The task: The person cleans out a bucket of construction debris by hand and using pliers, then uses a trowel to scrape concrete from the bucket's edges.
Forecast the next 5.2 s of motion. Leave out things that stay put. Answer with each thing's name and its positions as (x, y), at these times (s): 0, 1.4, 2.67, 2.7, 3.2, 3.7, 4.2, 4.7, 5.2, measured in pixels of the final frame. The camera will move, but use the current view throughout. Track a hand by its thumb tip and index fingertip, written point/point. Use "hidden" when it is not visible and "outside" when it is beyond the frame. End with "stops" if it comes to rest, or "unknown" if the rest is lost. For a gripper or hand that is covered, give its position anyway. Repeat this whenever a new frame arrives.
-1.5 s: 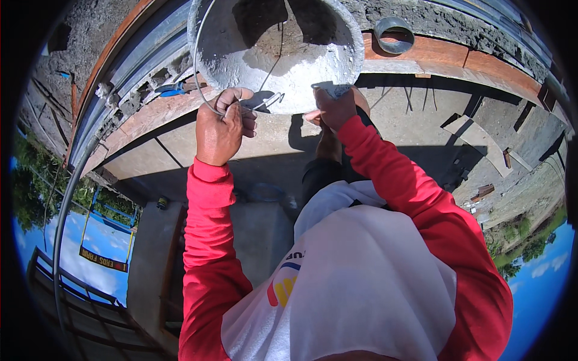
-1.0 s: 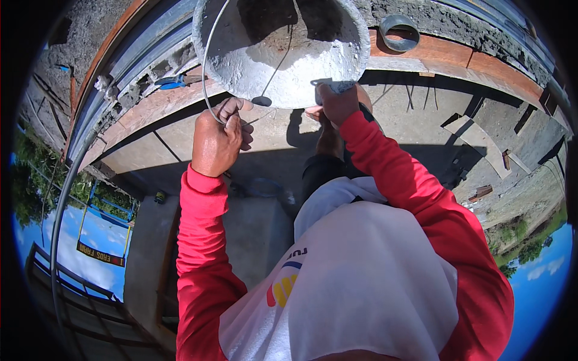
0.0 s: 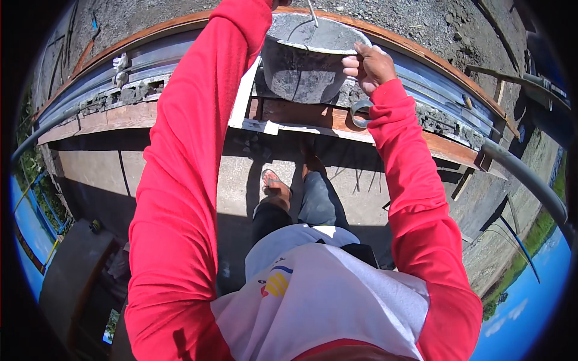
cement-crusted bucket with wire handle: (310, 56) (289, 99) (291, 105) (290, 106) (287, 105) (281, 106) (263, 103) (261, 100) (320, 77)
left hand: (308, 8)/(301, 14) (239, 101)/(241, 122) (249, 98)/(248, 118) (250, 97)/(249, 117) (266, 114)/(263, 130) (259, 117)/(257, 137) (244, 118)/(247, 138) (257, 143)/(253, 144) (213, 140)/(209, 137)
right hand: (357, 42)/(357, 47) (283, 157)/(288, 154) (291, 148)/(289, 152) (291, 148)/(290, 152) (293, 150)/(293, 147) (300, 132)/(300, 137) (278, 131)/(275, 135) (285, 128)/(284, 133) (321, 111)/(317, 118)

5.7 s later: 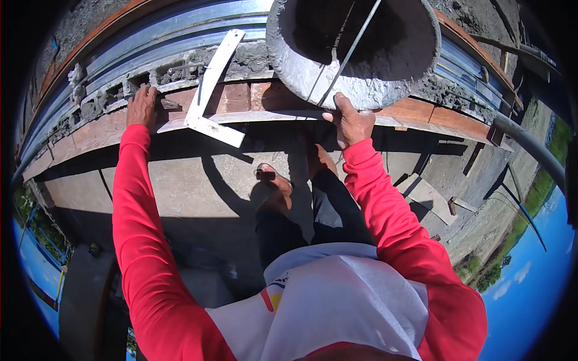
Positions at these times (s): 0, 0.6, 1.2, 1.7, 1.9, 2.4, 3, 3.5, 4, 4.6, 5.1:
cement-crusted bucket with wire handle: (352, 47) (280, 52) (281, 52) (285, 56) (283, 57) (289, 56) (287, 64) (288, 66) (293, 66) (293, 60) (285, 64)
blue-handled pliers: (164, 104) (210, 207) (213, 137) (213, 134) (271, 141) (250, 147) (241, 101) (289, 156) (281, 143) (273, 152) (267, 106)
left hand: (151, 104)/(153, 91) (222, 227)/(217, 208) (254, 163)/(221, 149) (246, 186)/(218, 166) (273, 172)/(253, 153) (265, 196)/(249, 181) (252, 140)/(230, 127) (300, 195)/(285, 181) (294, 175)/(277, 159) (290, 198)/(276, 176) (278, 127)/(253, 111)
right hand: (340, 94)/(342, 96) (292, 113)/(301, 112) (310, 113)/(319, 96) (319, 119)/(324, 101) (318, 117)/(322, 99) (322, 118)/(324, 101) (318, 121)/(323, 105) (317, 122)/(324, 106) (315, 116)/(322, 104) (321, 107)/(325, 96) (319, 120)/(322, 99)

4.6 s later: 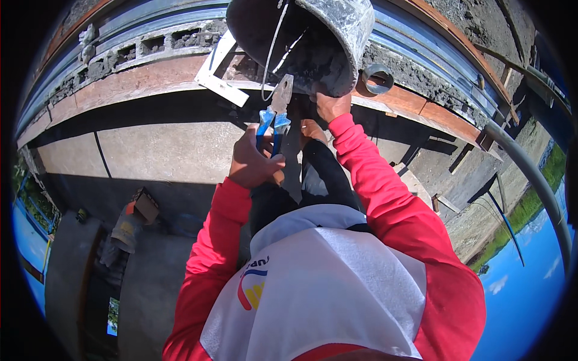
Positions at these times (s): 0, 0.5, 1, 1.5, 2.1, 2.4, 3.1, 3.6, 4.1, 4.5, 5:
cement-crusted bucket with wire handle: (303, 41) (294, 43) (290, 41) (291, 44) (296, 32) (298, 22) (289, 23) (285, 31) (286, 34) (286, 37) (294, 49)
blue-handled pliers: (275, 116) (271, 77) (264, 68) (250, 60) (189, 98) (187, 56) (188, 61) stops
left hand: (286, 157)/(275, 137) (282, 96)/(260, 80) (274, 90)/(252, 69) (264, 75)/(241, 60) (211, 119)/(198, 112) (219, 93)/(215, 83) (288, 84)/(278, 85) (278, 73)/(268, 75) (275, 74)/(266, 74) (274, 74)/(265, 76) (217, 107)/(197, 92)
right hand: (321, 84)/(326, 75) (318, 95)/(323, 77) (317, 88)/(321, 74) (316, 85)/(320, 74) (331, 80)/(333, 70) (332, 82)/(333, 69) (333, 80)/(334, 69) (324, 77)/(328, 69) unknown

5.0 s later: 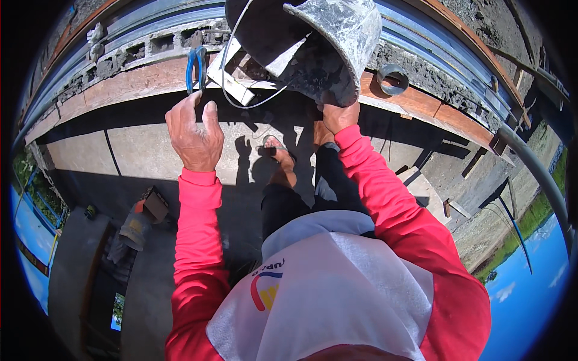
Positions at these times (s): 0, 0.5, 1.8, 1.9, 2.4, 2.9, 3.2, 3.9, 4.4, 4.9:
cement-crusted bucket with wire handle: (307, 47) (315, 47) (339, 13) (342, 14) (348, 26) (378, 56) (343, 25) (340, 30) stops
blue-handled pliers: (196, 59) (196, 57) (292, 55) (271, 59) (280, 82) (241, 155) (276, 83) (294, 53) stops
left hand: (227, 105)/(206, 89) (203, 75)/(184, 75) (291, 98)/(271, 83) (280, 108)/(256, 94) (282, 125)/(266, 108) (253, 191)/(245, 166) (262, 126)/(250, 106) (282, 77)/(273, 73) (283, 77)/(274, 72) (286, 75)/(275, 69)
right hand: (325, 92)/(328, 88) (324, 92)/(327, 86) (337, 64)/(346, 59) (336, 64)/(347, 59) (328, 69)/(336, 67) (308, 64)/(309, 60) (329, 61)/(328, 59) (329, 60)/(331, 59) (327, 61)/(327, 65) (327, 61)/(326, 64)

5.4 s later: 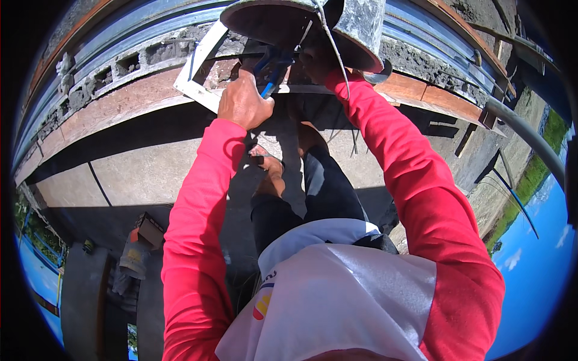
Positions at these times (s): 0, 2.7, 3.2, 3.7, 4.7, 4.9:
cement-crusted bucket with wire handle: (309, 25) (282, 20) (286, 20) (299, 3) (338, 254) (362, 270)
blue-handled pliers: (277, 61) (270, 61) (271, 71) (249, 126) (299, 242) (339, 243)
left hand: (262, 91)/(253, 81) (266, 93)/(249, 84) (264, 91)/(253, 89) (259, 164)/(250, 149) (300, 258)/(301, 256) (333, 256)/(332, 254)
right hand: (303, 56)/(304, 56) (310, 60)/(309, 70) (311, 59)/(309, 69) (307, 60)/(307, 60) (371, 236)/(366, 240) (388, 259)/(385, 262)

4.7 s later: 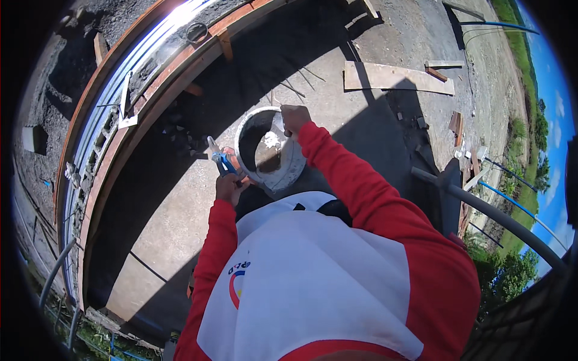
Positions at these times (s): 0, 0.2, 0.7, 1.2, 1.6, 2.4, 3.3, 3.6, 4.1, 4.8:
cement-crusted bucket with wire handle: (270, 150) (332, 155) (453, 160) (453, 135) (412, 123) (390, 111) (400, 110) (395, 112) (398, 115) (400, 119)
blue-handled pliers: (219, 159) (267, 142) (415, 120) (430, 107) (410, 104) (394, 107) (406, 102) (402, 102) stops
left hand: (238, 178)/(239, 175) (283, 162)/(284, 162) (418, 139)/(414, 137) (432, 123)/(423, 114) (408, 110)/(406, 102) (398, 119)/(391, 114) (404, 108)/(406, 101) (399, 107)/(401, 101) (398, 107)/(401, 100) (403, 106)/(405, 103)
right hand: (284, 109)/(282, 116) (353, 124)/(351, 129) (456, 157)/(452, 150) (460, 138)/(457, 135) (418, 126)/(414, 124) (400, 132)/(397, 130) (404, 126)/(400, 126) (394, 130)/(393, 128) (396, 126)/(396, 127) (397, 124)/(397, 125)

